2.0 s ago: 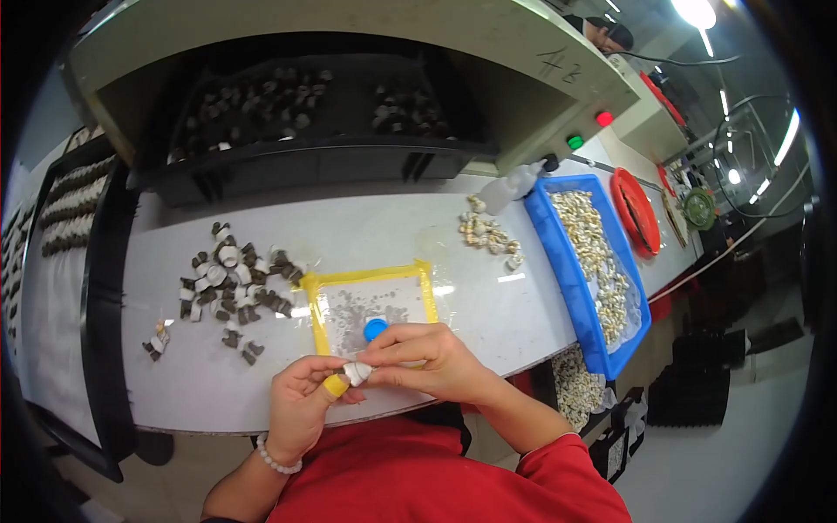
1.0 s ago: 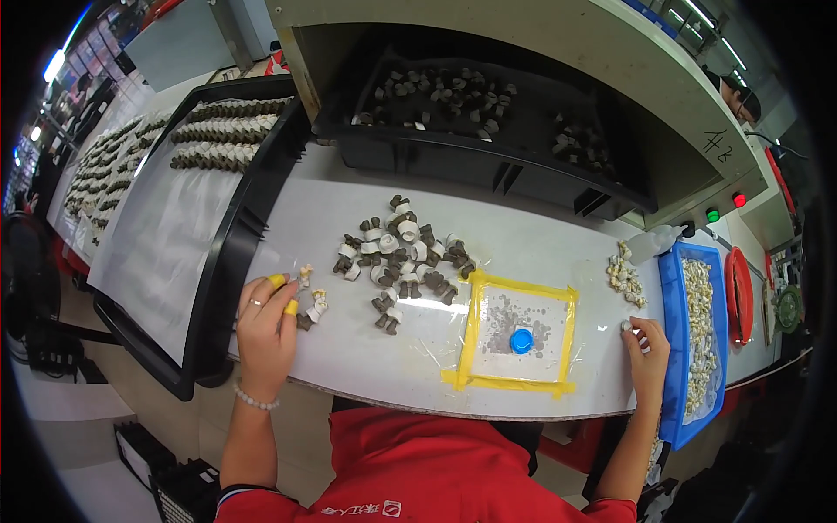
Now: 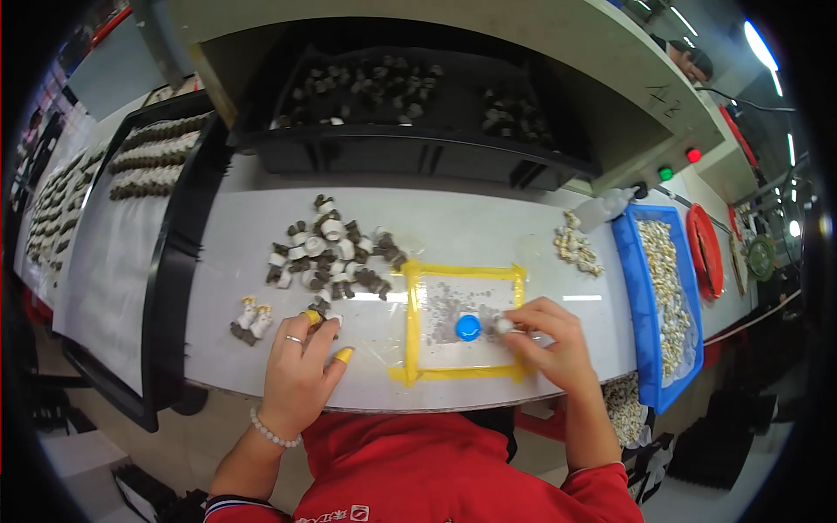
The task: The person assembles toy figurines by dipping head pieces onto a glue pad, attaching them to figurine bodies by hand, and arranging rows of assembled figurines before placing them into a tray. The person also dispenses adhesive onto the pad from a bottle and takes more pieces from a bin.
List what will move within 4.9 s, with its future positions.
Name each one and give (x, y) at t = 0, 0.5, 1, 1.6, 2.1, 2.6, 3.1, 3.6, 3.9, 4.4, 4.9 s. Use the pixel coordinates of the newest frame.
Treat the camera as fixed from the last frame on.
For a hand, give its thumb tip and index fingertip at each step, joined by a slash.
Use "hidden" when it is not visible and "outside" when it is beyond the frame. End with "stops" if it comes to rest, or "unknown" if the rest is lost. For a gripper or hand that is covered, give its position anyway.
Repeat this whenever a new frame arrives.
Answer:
white and brown figurine body: (330, 322) (348, 334) (422, 364) (440, 364) (423, 377) (290, 348) (286, 336) (282, 323) stops
white and gold figurine head: (505, 326) (475, 327) (484, 332) (461, 360) (442, 371) (297, 331) (292, 319) (288, 305) stops
white and brown figurine body: hidden hidden hidden (329, 304) (329, 304) (329, 304) (330, 302) (380, 339) (434, 356) stops
white and gold figurine head: hidden hidden hidden hidden hidden (564, 261) (528, 329) (526, 323) (513, 321) (495, 327) (477, 332)
left hand: (340, 357)/(334, 325) (347, 352)/(340, 325) (416, 379)/(419, 350) (429, 376)/(434, 353) (414, 392)/(413, 372) (291, 365)/(284, 349) (338, 336)/(329, 301) (368, 354)/(360, 330) (424, 372)/(423, 346) stops
right hand: (511, 339)/(510, 317) (482, 338)/(476, 322) (490, 344)/(485, 322) (469, 375)/(461, 349) (489, 354)/(483, 336) (568, 274)/(564, 255) (531, 337)/(537, 321) (519, 335)/(528, 319) (518, 331)/(514, 314) (488, 340)/(475, 321) (487, 345)/(478, 322)

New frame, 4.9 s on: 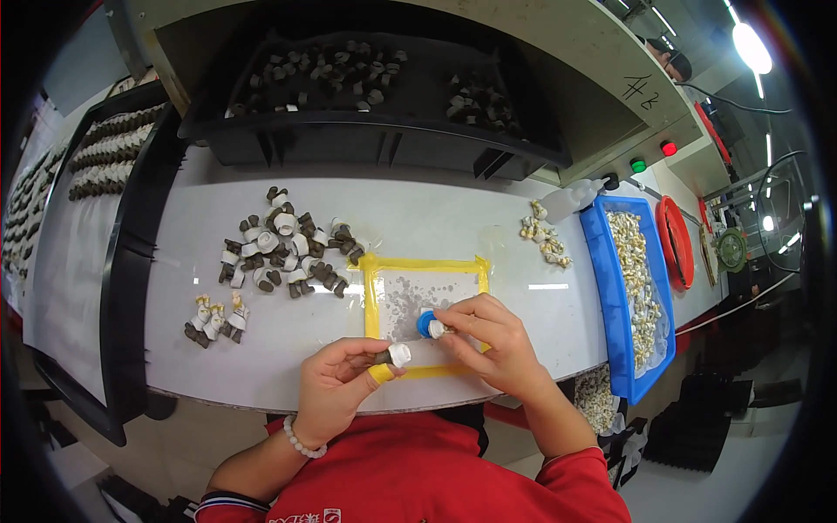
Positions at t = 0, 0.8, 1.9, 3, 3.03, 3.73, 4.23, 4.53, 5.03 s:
white and brown figurine body: (394, 354) (398, 360) hidden (254, 352) stops
white and gold figurine head: (438, 328) (413, 355) (502, 305) (265, 333) stops
white and gold figurine head: hidden hidden hidden (499, 318) (496, 318) (465, 330) (438, 339) (426, 349) (417, 355)
left hand: (385, 372)/(387, 344) (386, 369)/(391, 351) (313, 314)/(304, 280) (389, 377)/(388, 348) (390, 376)/(388, 345) (395, 374)/(390, 345) (389, 370)/(391, 343) stops
right hand: (449, 341)/(439, 317) (421, 363)/(408, 341) (497, 313)/(498, 294) (494, 330)/(497, 312) (491, 330)/(493, 313) (448, 333)/(434, 317) (443, 351)/(437, 326) (435, 359)/(424, 334) (427, 367)/(415, 343)

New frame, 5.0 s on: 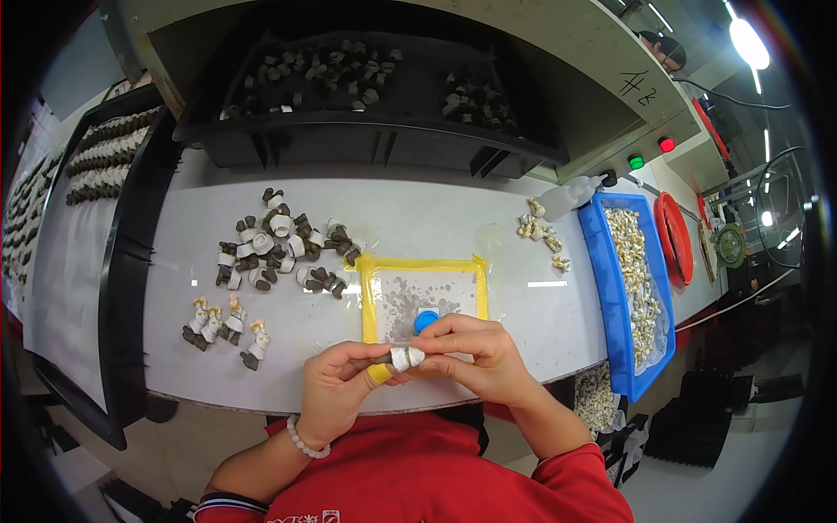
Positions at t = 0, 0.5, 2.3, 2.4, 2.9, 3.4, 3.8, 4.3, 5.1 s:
white and brown figurine body: (395, 358) (400, 361) hidden hidden (275, 363) stops
white and gold figurine head: (415, 356) (415, 359) hidden (282, 342) stops
white and brown figurine body: hidden hidden (361, 322) (367, 343) (375, 359) (397, 353) (402, 354) (403, 358) (404, 377)
white and gold figurine head: hidden hidden (504, 294) (478, 307) (460, 316) (439, 326) (431, 346) (428, 353) (422, 375)
left hand: (385, 368)/(388, 349) (390, 371)/(391, 353) (350, 342)/(358, 309) (364, 358)/(364, 325) (377, 380)/(377, 345) (388, 370)/(389, 343) (392, 369)/(394, 344) (392, 372)/(395, 346) (396, 393)/(396, 366)
right hand: (426, 366)/(413, 343) (424, 368)/(413, 345) (503, 304)/(507, 286) (481, 318)/(483, 296) (440, 334)/(432, 316) (443, 338)/(438, 317) (437, 359)/(428, 335) (433, 364)/(426, 340) (426, 386)/(418, 366)

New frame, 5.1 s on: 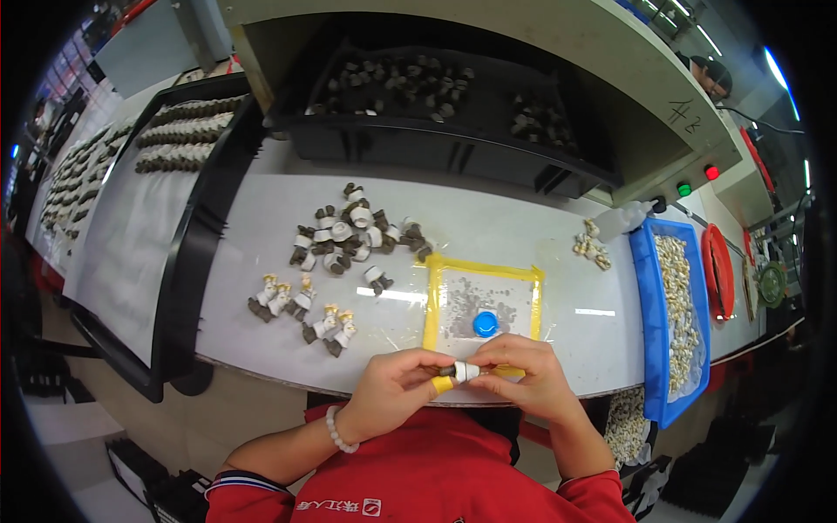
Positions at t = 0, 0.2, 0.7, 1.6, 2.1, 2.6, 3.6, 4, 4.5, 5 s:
assembled white and brown figurine: (264, 295) (264, 295) (264, 295) (264, 295) (264, 295) (264, 295) (264, 295) (260, 293) (282, 284) (284, 282)
assembled white and brown figurine: (276, 303) (276, 303) (276, 303) (276, 303) (276, 303) (276, 303) (272, 302) (270, 301) (292, 291) (295, 290)
white and brown figurine body: (316, 331) (316, 331) (328, 329) (329, 338) (302, 325) stops
white and brown figurine body: (337, 343) (337, 343) (339, 343) (340, 347) (319, 337) stops
white and brown figurine body: (455, 371) (401, 372) (356, 355) (353, 354) (337, 350) stops
white and gold figurine head: (472, 371) (420, 372) hidden hidden hidden hidden hidden hidden hidden hidden
left hand: (445, 386)/(449, 360) (351, 371)/(346, 343) (318, 349)/(322, 323) (347, 368)/(331, 326) (290, 345)/(278, 309) (289, 327)/(297, 299) (294, 344)/(292, 305) (258, 327)/(254, 289) (276, 311)/(280, 277) (337, 362)/(305, 296)
right hand: (475, 382)/(471, 362) (428, 378)/(423, 362) (380, 355)/(371, 344) (374, 359)/(364, 339) (360, 353)/(345, 331) (361, 353)/(346, 330) (360, 347)/(346, 331) stops

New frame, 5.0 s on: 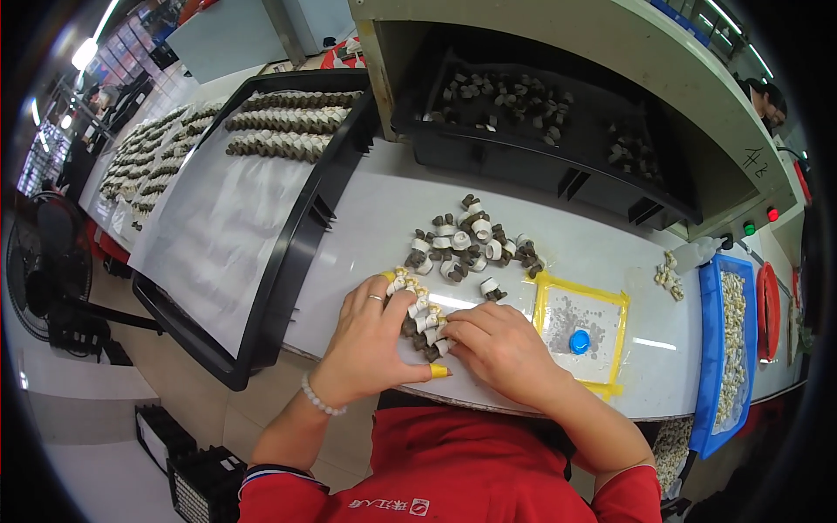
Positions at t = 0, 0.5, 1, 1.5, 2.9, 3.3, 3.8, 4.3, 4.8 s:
assembled white and brown figurine: (407, 292) (413, 291) (418, 294) (424, 295) hidden hidden hidden hidden hidden
white and brown figurine body: (437, 349) (431, 347) (422, 345) (417, 344) hidden hidden hidden hidden hidden
left hand: (435, 365)/(413, 299) (432, 356)/(410, 293) (425, 356)/(404, 293) (421, 354)/(401, 295) (299, 184)/(274, 178) (300, 184)/(279, 172) (307, 190)/(287, 166) (456, 292)/(457, 279) (448, 222)/(456, 209)
right hand: (460, 351)/(452, 334) (462, 350)/(458, 333) (622, 375)/(631, 361) (632, 379)/(638, 369) (634, 371)/(638, 360) (634, 370)/(637, 360) (637, 374)/(641, 365) (663, 337)/(674, 321) (659, 263)/(665, 252)

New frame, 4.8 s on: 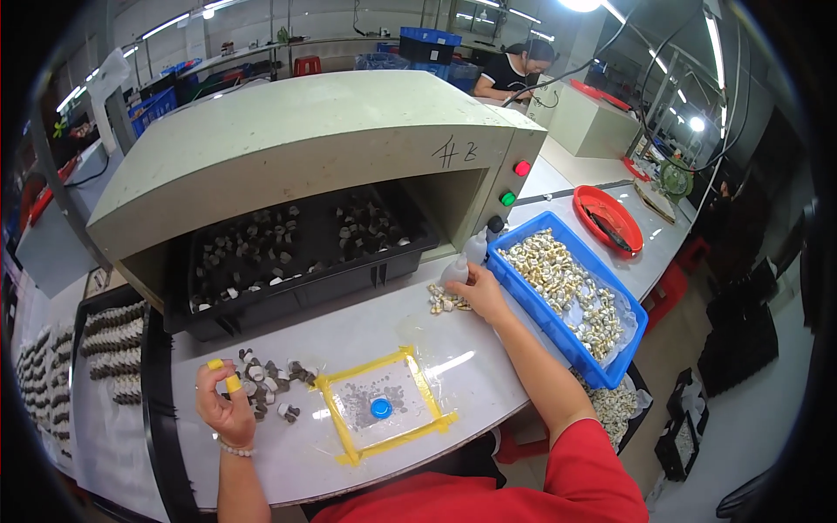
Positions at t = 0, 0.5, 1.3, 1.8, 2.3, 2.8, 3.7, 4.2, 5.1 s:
translucent glue bottle: (455, 273) (448, 334) (410, 400) (404, 402) (399, 403) (399, 403) (467, 298) (460, 279) (460, 279)
white and gold figurine head: hidden (428, 336) (428, 336) (428, 336) (428, 336) (428, 336) (428, 336) (428, 336) (415, 371)
left hand: (231, 382)/(227, 373) (255, 382)/(250, 376) (261, 374)/(254, 368) (262, 374)/(256, 367) (264, 374)/(256, 368) (263, 374)/(257, 369) (265, 380)/(261, 373) (308, 391)/(306, 364) (303, 398)/(302, 375)
right hand: (446, 288)/(448, 274) (454, 341)/(448, 327) (432, 409)/(437, 390) (430, 411)/(442, 390) (428, 411)/(438, 391) (429, 408)/(437, 391) (468, 309)/(467, 293) (488, 290)/(493, 266) (431, 385)/(422, 376)

